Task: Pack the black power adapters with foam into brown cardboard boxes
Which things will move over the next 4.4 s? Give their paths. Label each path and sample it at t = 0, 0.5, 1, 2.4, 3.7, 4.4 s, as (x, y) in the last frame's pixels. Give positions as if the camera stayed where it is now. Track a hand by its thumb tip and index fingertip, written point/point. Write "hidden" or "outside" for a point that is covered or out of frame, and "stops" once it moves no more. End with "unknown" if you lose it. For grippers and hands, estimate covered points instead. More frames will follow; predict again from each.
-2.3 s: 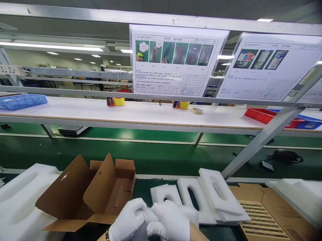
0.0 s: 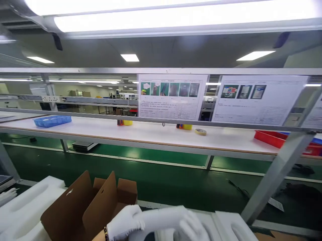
white foam insert with split side: (160, 221) hidden hidden (222, 240) outside outside
left hand: (142, 226)/(140, 222) (107, 210)/(111, 209) (96, 205)/(105, 197) (178, 222)/(171, 208) outside outside

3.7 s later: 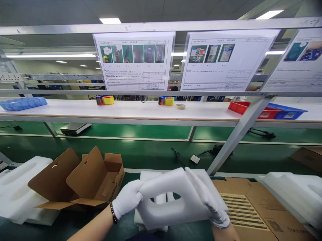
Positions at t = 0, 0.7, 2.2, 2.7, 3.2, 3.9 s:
white foam insert with split side: (171, 199) (149, 216) (177, 184) (215, 163) (195, 178) (163, 182)
stack of white foam inserts: (152, 191) (152, 191) hidden hidden (187, 182) (187, 182)
left hand: (138, 196)/(149, 188) (131, 190)/(130, 191) unknown

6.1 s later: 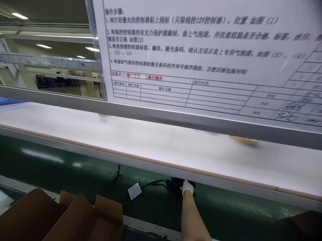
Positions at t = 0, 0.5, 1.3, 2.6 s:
black pump unit: (179, 184) (158, 228) hidden hidden
black power adapter with cable: (134, 191) (116, 224) hidden hidden
right hand: (176, 172)/(176, 171) (171, 195)/(175, 205) unknown

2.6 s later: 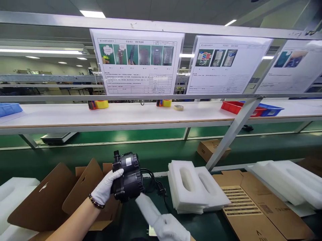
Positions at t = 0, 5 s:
white foam insert with oval hole: (188, 182) (91, 191)
black pump unit: (127, 177) (98, 187)
left hand: (124, 169)/(126, 164) (82, 173)/(96, 174)

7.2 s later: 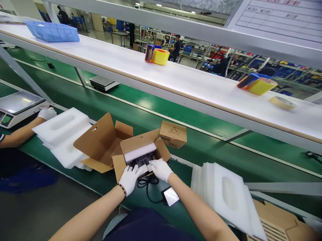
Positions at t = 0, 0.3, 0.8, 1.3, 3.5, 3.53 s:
left hand: (134, 180)/(143, 169) (158, 178)/(161, 164) (158, 170)/(160, 163) (161, 167)/(159, 168) (157, 163)/(154, 164) (157, 164)/(153, 165)
right hand: (154, 166)/(153, 162) (172, 169)/(170, 159) (171, 162)/(172, 160) (170, 167)/(170, 164) (158, 162)/(159, 162) (158, 162)/(159, 163)

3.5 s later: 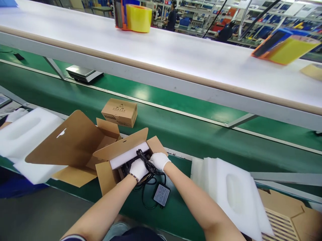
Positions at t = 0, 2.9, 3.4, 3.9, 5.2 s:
black power adapter with cable: (162, 195) (140, 207) (128, 217) (132, 170) (126, 165)
left hand: (149, 163)/(146, 164) (125, 183)/(129, 188) (114, 188)/(121, 186) (137, 157)/(137, 160) (102, 176)/(107, 160)
right hand: (150, 161)/(151, 162) (169, 204)/(173, 175) (157, 197)/(160, 166) (114, 173)/(117, 163) unknown

